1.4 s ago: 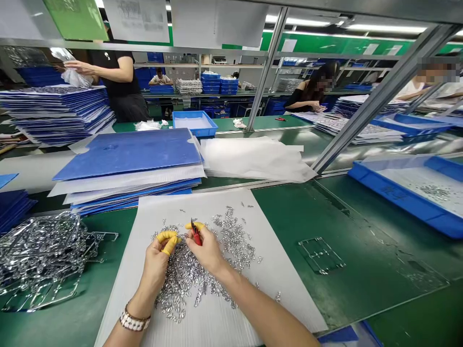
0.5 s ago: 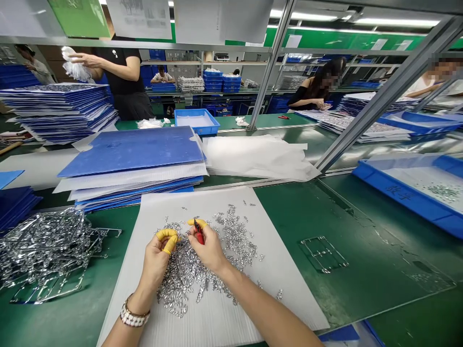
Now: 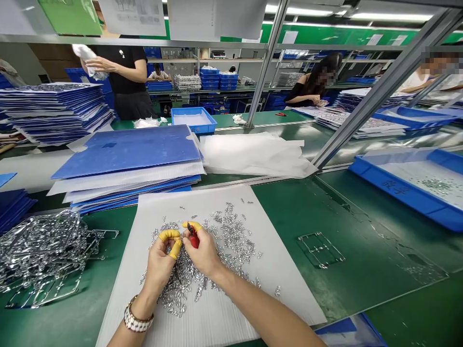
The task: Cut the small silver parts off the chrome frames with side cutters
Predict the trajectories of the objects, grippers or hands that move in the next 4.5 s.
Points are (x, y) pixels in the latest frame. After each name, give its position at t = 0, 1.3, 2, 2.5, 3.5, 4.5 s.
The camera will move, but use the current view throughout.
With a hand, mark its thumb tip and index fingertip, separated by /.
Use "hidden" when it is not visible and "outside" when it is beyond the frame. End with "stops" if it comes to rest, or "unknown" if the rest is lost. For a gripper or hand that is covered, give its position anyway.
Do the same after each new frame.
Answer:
red-handled side cutters: (193, 237) (190, 238) (199, 218) (189, 262) (188, 257) (190, 257)
left hand: (180, 239)/(177, 233) (179, 239)/(177, 233) (169, 259)/(174, 253) (172, 266)/(175, 264) (164, 236)/(162, 234) (167, 238)/(165, 234)
right hand: (187, 238)/(184, 226) (185, 241)/(182, 229) (201, 221)/(195, 213) (193, 263)/(178, 254) (190, 261)/(188, 251) (198, 261)/(192, 254)

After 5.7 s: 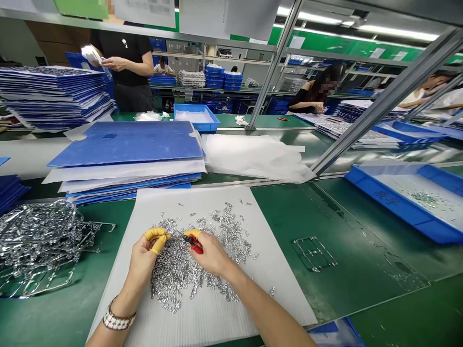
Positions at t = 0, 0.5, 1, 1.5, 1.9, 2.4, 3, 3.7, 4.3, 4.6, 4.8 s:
red-handled side cutters: (194, 244) (191, 241) (193, 237) (194, 234) (194, 239) (196, 241) (195, 242) (194, 253) (195, 249) stops
small silver part: (169, 235) (183, 242) (180, 238) (181, 238) (173, 235) (176, 237) (177, 239) (176, 237) (176, 240) (177, 243) (178, 244)
left hand: (168, 236)/(165, 231) (182, 244)/(182, 241) (180, 240)/(177, 236) (180, 238)/(176, 234) (171, 236)/(167, 230) (175, 239)/(171, 234) (176, 240)/(173, 235) (175, 239)/(170, 234) (173, 241)/(169, 237) (172, 245)/(171, 240) (172, 246)/(172, 242)
right hand: (194, 247)/(185, 238) (192, 246)/(182, 232) (185, 242)/(184, 221) (186, 237)/(187, 219) (194, 244)/(198, 243) (196, 244)/(202, 244) (198, 247)/(203, 248) (194, 258)/(183, 247) (195, 254)/(188, 242) (197, 251)/(193, 245) (196, 251)/(193, 245)

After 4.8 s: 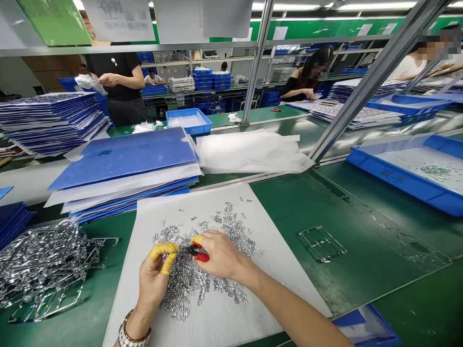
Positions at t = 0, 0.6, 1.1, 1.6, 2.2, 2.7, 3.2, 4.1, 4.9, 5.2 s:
red-handled side cutters: (198, 252) (198, 251) (198, 252) (199, 253) (198, 249) (198, 249) (189, 267) (211, 236) (185, 247) (186, 244)
small silver part: hidden hidden hidden hidden hidden hidden hidden hidden (163, 248) (176, 243)
left hand: (173, 254)/(172, 250) (172, 256)/(174, 250) (172, 256)/(173, 250) (173, 257)/(174, 252) (171, 247)/(167, 243) (170, 245)/(165, 242) (173, 247)/(167, 243) (159, 261)/(160, 252) (160, 249)/(162, 245) (176, 244)/(175, 240)
right hand: (198, 256)/(194, 251) (199, 256)/(196, 251) (198, 256)/(196, 251) (201, 257)/(200, 256) (201, 254)/(204, 253) (196, 254)/(195, 249) (188, 272)/(179, 260) (210, 239)/(205, 230) (183, 253)/(178, 243) (183, 250)/(180, 239)

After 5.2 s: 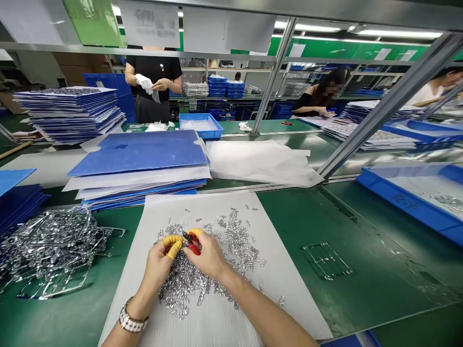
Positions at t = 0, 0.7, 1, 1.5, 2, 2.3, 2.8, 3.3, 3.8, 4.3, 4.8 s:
red-handled side cutters: (192, 243) (201, 234) (197, 239) (197, 238) (196, 237) (197, 238) (192, 241) (190, 245) (196, 248) (197, 250) (198, 251)
right hand: (188, 248)/(186, 237) (193, 241)/(192, 233) (187, 245)/(188, 235) (185, 243)/(187, 233) (186, 242)/(187, 233) (186, 243)/(187, 233) (184, 245)/(182, 236) (188, 249)/(186, 239) (197, 251)/(195, 245) (198, 253)/(193, 245) (200, 254)/(194, 246)

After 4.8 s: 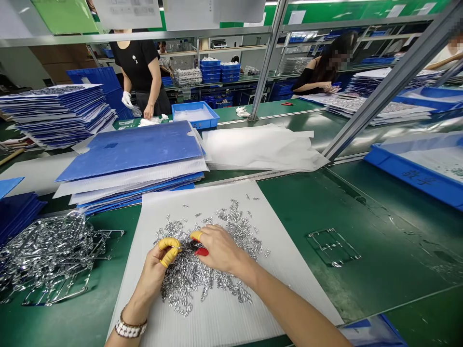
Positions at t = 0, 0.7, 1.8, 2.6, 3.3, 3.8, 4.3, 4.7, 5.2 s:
red-handled side cutters: (198, 248) (198, 249) (198, 249) (208, 235) (170, 230) (139, 226) (108, 238) (109, 241) (95, 251)
large bunch of chrome frames: (55, 247) (55, 247) (55, 247) (55, 247) (55, 247) (55, 247) (59, 265) (58, 270) (56, 269)
left hand: (176, 248)/(178, 245) (177, 249)/(179, 246) (177, 250)/(179, 246) (176, 245)/(176, 245) (70, 260)/(72, 238) (22, 282)/outside (1, 288)/(17, 278) outside (13, 271)/(17, 264)
right hand: (200, 251)/(194, 244) (200, 252)/(193, 243) (202, 253)/(195, 247) (205, 236)/(201, 226) unknown

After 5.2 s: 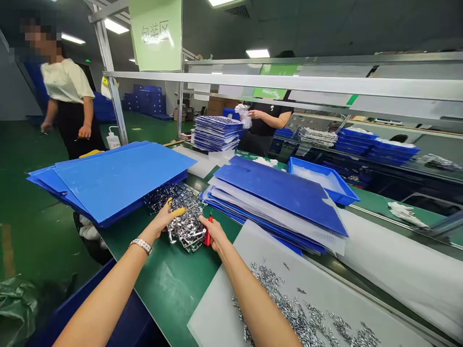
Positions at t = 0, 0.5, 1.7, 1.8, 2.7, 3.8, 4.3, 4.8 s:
red-handled side cutters: (208, 231) (207, 250) (183, 254) (155, 269) (116, 297) (217, 224) (198, 219) (180, 214)
large bunch of chrome frames: (186, 221) (181, 233) (136, 238) (102, 264) (73, 332) (77, 288) stops
smaller bunch of chrome frames: hidden hidden hidden (189, 208) (189, 208) (184, 212) (190, 209) (172, 212)
left hand: (182, 206)/(175, 201) (178, 224)/(174, 209) (120, 253)/(118, 217) (85, 279)/(87, 239) unknown
right hand: (199, 215)/(204, 221) (194, 235)/(202, 237) (155, 253)/(173, 239) (127, 275)/(150, 254) (104, 303)/(114, 297) (210, 213)/(215, 220) unknown

